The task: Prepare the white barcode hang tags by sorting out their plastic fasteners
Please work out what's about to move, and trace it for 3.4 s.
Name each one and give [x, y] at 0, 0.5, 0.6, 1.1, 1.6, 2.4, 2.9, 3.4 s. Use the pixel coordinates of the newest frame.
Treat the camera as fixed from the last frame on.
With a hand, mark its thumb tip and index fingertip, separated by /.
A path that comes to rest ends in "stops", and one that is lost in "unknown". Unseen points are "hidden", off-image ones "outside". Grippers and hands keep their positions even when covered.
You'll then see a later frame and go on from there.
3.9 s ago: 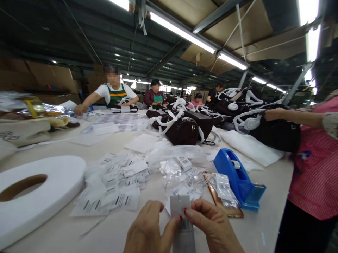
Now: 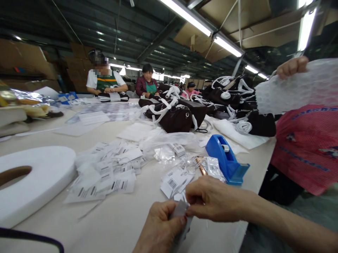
white barcode hang tag in clear sleeve: [181, 221] [181, 221] [182, 222] [184, 216] [176, 209] [170, 204] [215, 167] [209, 165]
right hand: [191, 213]/[197, 212] [188, 219]/[193, 211] [196, 214]/[194, 214] [195, 215]/[187, 207] [184, 208]/[180, 199] [174, 206]/[176, 216] [215, 159]/[216, 157] [219, 165]/[211, 166]

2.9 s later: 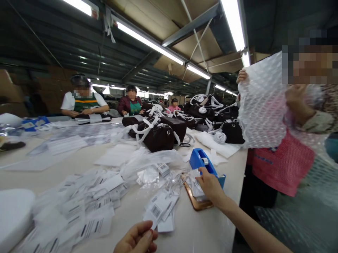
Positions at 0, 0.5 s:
right hand: [196, 174]/[197, 172] [200, 180]/[194, 182]

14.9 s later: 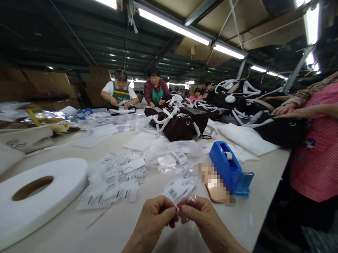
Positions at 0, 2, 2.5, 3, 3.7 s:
white barcode hang tag with fastener loop: hidden hidden [185, 180] [195, 184] [189, 198]
left hand: [178, 209]/[176, 216] [197, 172]/[194, 174] [181, 152]/[182, 157] [189, 149]/[188, 150] [198, 159]/[196, 156]

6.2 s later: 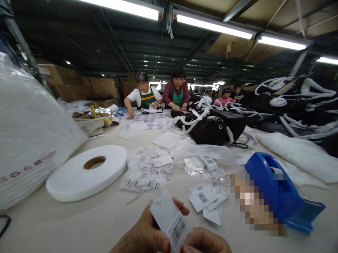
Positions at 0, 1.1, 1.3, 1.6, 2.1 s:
white barcode hang tag with fastener loop: [171, 220] [176, 214] [165, 204] stops
left hand: outside/[177, 208] [180, 218]/[178, 227] [170, 204]/[167, 214] [168, 201]/[167, 209] [168, 202]/[165, 210]

